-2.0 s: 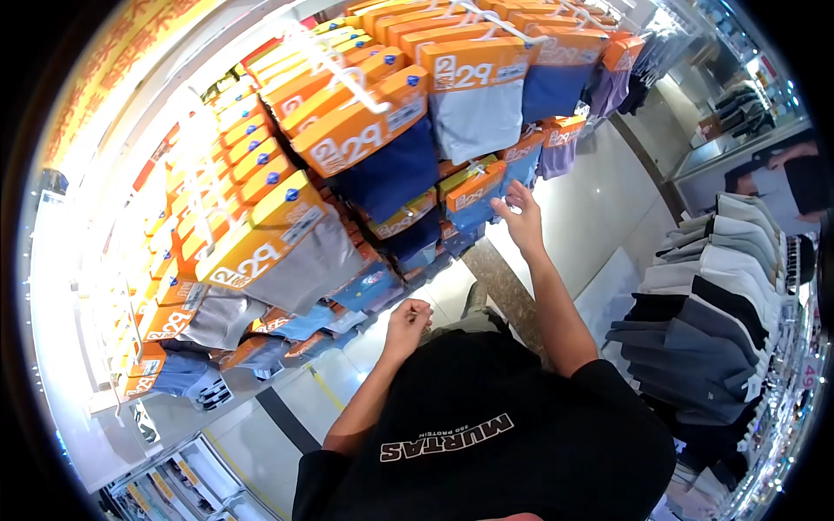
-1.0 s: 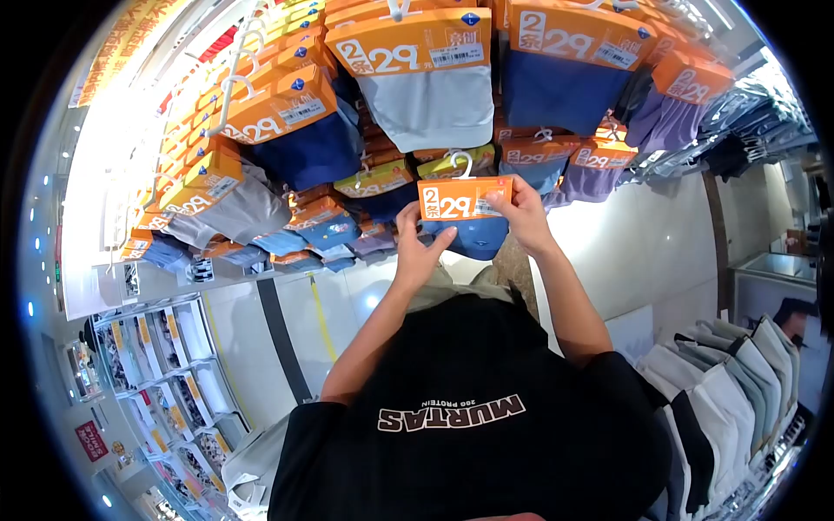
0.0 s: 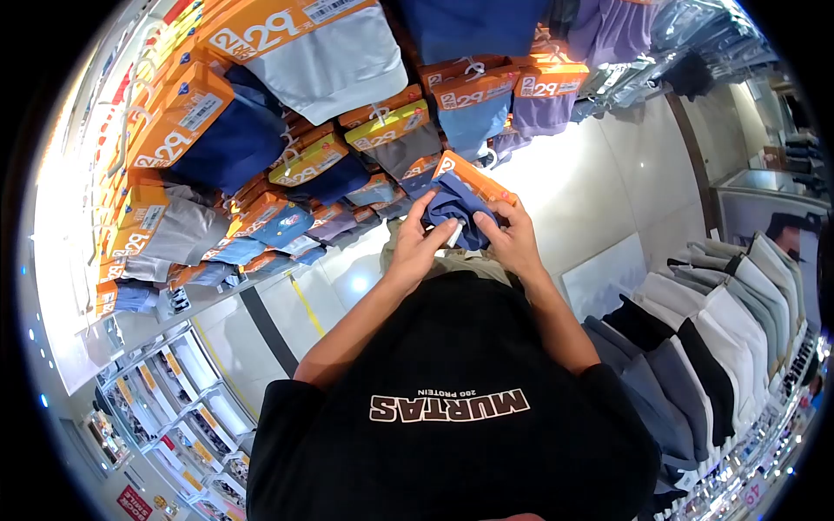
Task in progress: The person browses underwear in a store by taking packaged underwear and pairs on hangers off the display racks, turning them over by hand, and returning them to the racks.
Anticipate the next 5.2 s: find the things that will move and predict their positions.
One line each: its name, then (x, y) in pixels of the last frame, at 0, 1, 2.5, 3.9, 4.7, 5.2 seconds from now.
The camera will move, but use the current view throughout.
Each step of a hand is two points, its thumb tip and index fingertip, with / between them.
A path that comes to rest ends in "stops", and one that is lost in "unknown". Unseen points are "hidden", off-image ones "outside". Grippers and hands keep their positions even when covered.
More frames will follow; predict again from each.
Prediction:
blue printed underwear pack with orange header: (465, 198) (453, 204) (453, 202) (449, 201) (402, 155) (393, 152)
left hand: (452, 219)/(443, 193) (438, 221)/(427, 197) (436, 215)/(436, 215) (424, 218)/(427, 226) (398, 225)/(406, 222) (405, 222)/(414, 223)
right hand: (479, 219)/(481, 213) (474, 200)/(468, 198) (464, 211)/(466, 193) (462, 215)/(467, 195) (417, 142)/(407, 147) (426, 113)/(430, 88)

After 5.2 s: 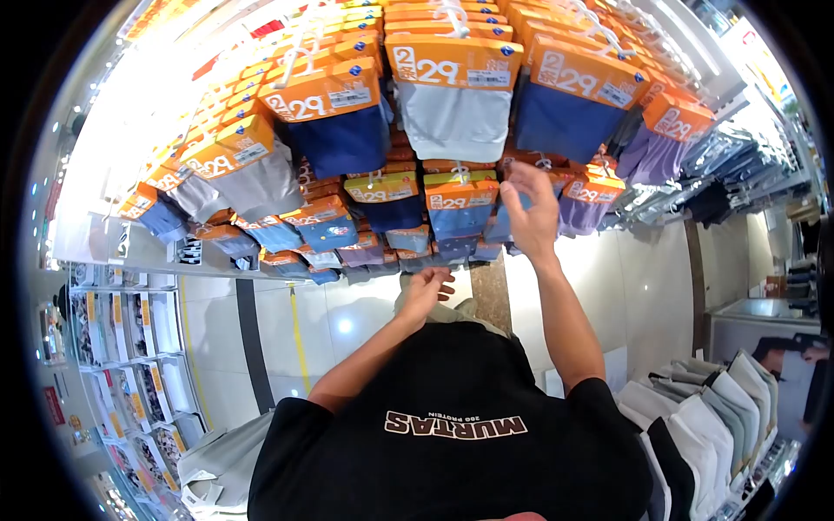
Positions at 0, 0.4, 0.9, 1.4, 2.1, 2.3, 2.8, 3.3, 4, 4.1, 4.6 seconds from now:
light gray underwear pack with orange header: (453, 99) (450, 92) (485, 115) (502, 231) (485, 265) (477, 271) (482, 272) (483, 277) (480, 278) (480, 280) (486, 272)
left hand: (445, 269)/(450, 273) (438, 275)/(444, 276) (441, 265)/(448, 267) (477, 258)/(477, 242) (474, 278)/(469, 262) (469, 273)/(464, 262) (478, 272)/(471, 252) (466, 275)/(469, 263) (468, 282)/(468, 278) stops
right hand: (506, 185)/(514, 167) (483, 92)/(508, 72) (534, 94)/(531, 77) (549, 212)/(553, 189) (479, 298)/(492, 270) (483, 285)/(488, 273) (487, 286)/(491, 272) (498, 281)/(494, 275) (483, 293)/(482, 284) (486, 289)/(482, 284) (497, 280)/(496, 274)

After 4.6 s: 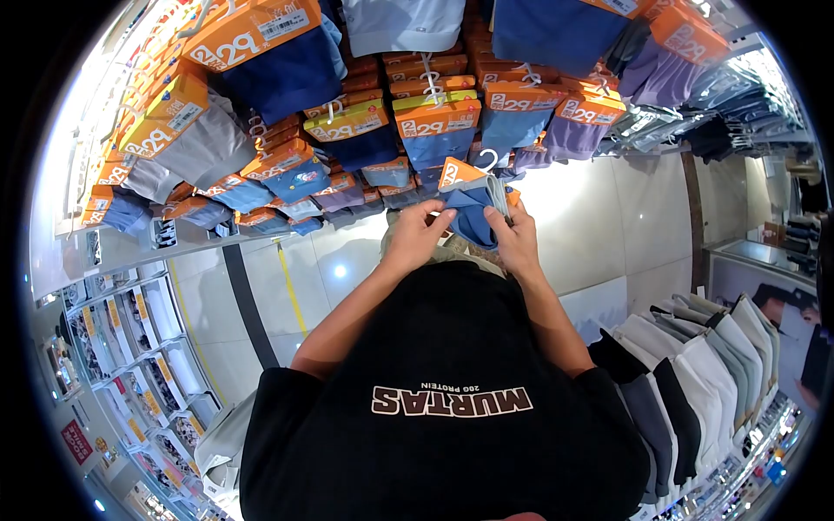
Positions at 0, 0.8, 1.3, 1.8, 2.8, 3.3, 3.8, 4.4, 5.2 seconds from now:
light gray underwear pack with orange header: (474, 202) (468, 205) (479, 180) (436, 23) (411, 24) stops
dark blue underwear pack with orange header: (555, 26) (555, 26) (555, 26) (555, 26) (549, 5) (557, 150) (483, 203) (479, 199) (484, 194)
left hand: (454, 214)/(452, 214) (457, 208)/(446, 217) (424, 206)/(435, 200) (430, 218)/(440, 215) (429, 213)/(439, 210) (473, 223)/(467, 173) (457, 183)/(469, 193) (465, 205)/(463, 200) (442, 199)/(450, 191)
right hand: (487, 211)/(485, 204) (476, 217)/(477, 205) (508, 179)/(499, 174) outside outside (632, 112)/(633, 85) (500, 215)/(498, 197) (492, 204)/(491, 203) (507, 202)/(500, 203)

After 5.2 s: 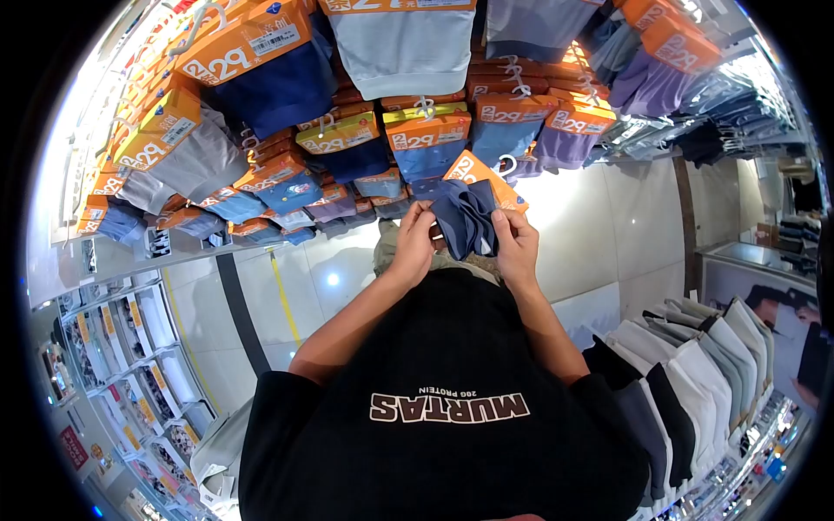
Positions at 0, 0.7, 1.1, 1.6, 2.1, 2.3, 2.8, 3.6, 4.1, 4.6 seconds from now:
dark blue underwear pack with orange header: (474, 206) (471, 209) (469, 211) (467, 215) (468, 211) (471, 210) (469, 218) (570, 95) (543, 17) (556, 20)
left hand: (433, 212)/(440, 204) (461, 220)/(452, 200) (460, 223)/(454, 200) (460, 221)/(452, 202) (454, 214)/(451, 202) (455, 218)/(454, 202) (454, 222)/(455, 215) (441, 238)/(445, 232) (433, 235)/(438, 229) (445, 239)/(447, 235)
right hand: (496, 215)/(490, 216) (472, 229)/(477, 219) (474, 228)/(476, 215) (479, 223)/(479, 217) (470, 231)/(480, 210) (455, 251)/(476, 209) (470, 227)/(474, 222) (602, 119)/(598, 111) (587, 29)/(581, 19) (596, 134)/(625, 130)

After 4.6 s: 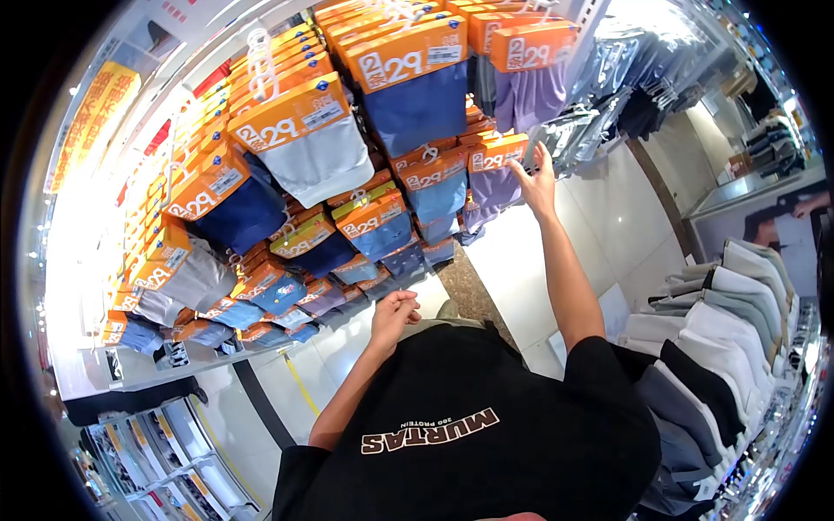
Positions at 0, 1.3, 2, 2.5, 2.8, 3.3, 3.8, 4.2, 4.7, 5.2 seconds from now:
lavender underwear pack with orange header: (496, 172) (537, 215) (572, 178) (565, 182) (564, 171) (593, 161) (613, 151) (611, 157) (604, 165) (593, 168)
left hand: (412, 301)/(414, 297) (521, 232)/(519, 228) (562, 192)/(556, 178) (551, 182)/(549, 184) (568, 177)/(552, 171) (590, 169)/(578, 158) (604, 155)/(594, 145) (606, 162)/(600, 160) (597, 171)/(593, 170) (593, 177)/(574, 162)
right hand: (512, 160)/(538, 143) (559, 210)/(562, 198) (572, 198)/(571, 197) (577, 190)/(567, 198) (564, 188)/(564, 186) (595, 170)/(590, 175) (616, 162)/(613, 156) (614, 169)/(609, 164) (608, 167)/(602, 166) (600, 184)/(591, 173)

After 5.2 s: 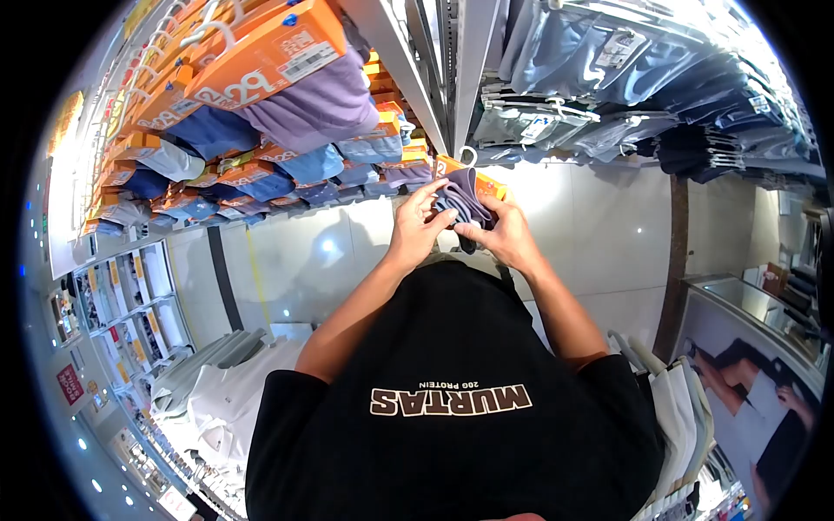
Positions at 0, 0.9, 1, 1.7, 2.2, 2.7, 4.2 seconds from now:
lavender underwear pack with orange header: (467, 199) (375, 214) (369, 213) (317, 175) (304, 173) stops
purple underwear pack with orange header: (293, 81) (293, 81) (293, 81) (293, 81) (293, 81) (285, 87) (363, 204)
left hand: (456, 211)/(448, 180) (384, 212)/(390, 199) (379, 213)/(385, 201) (358, 226)/(362, 216) (365, 232)/(368, 226) (364, 231)/(367, 225) (306, 221)/(313, 214)
right hand: (460, 225)/(472, 201) (410, 216)/(414, 219) (402, 216)/(408, 220) (381, 149)/(374, 154) (398, 134)/(404, 121) (256, 94)/(277, 49) (356, 217)/(370, 182)

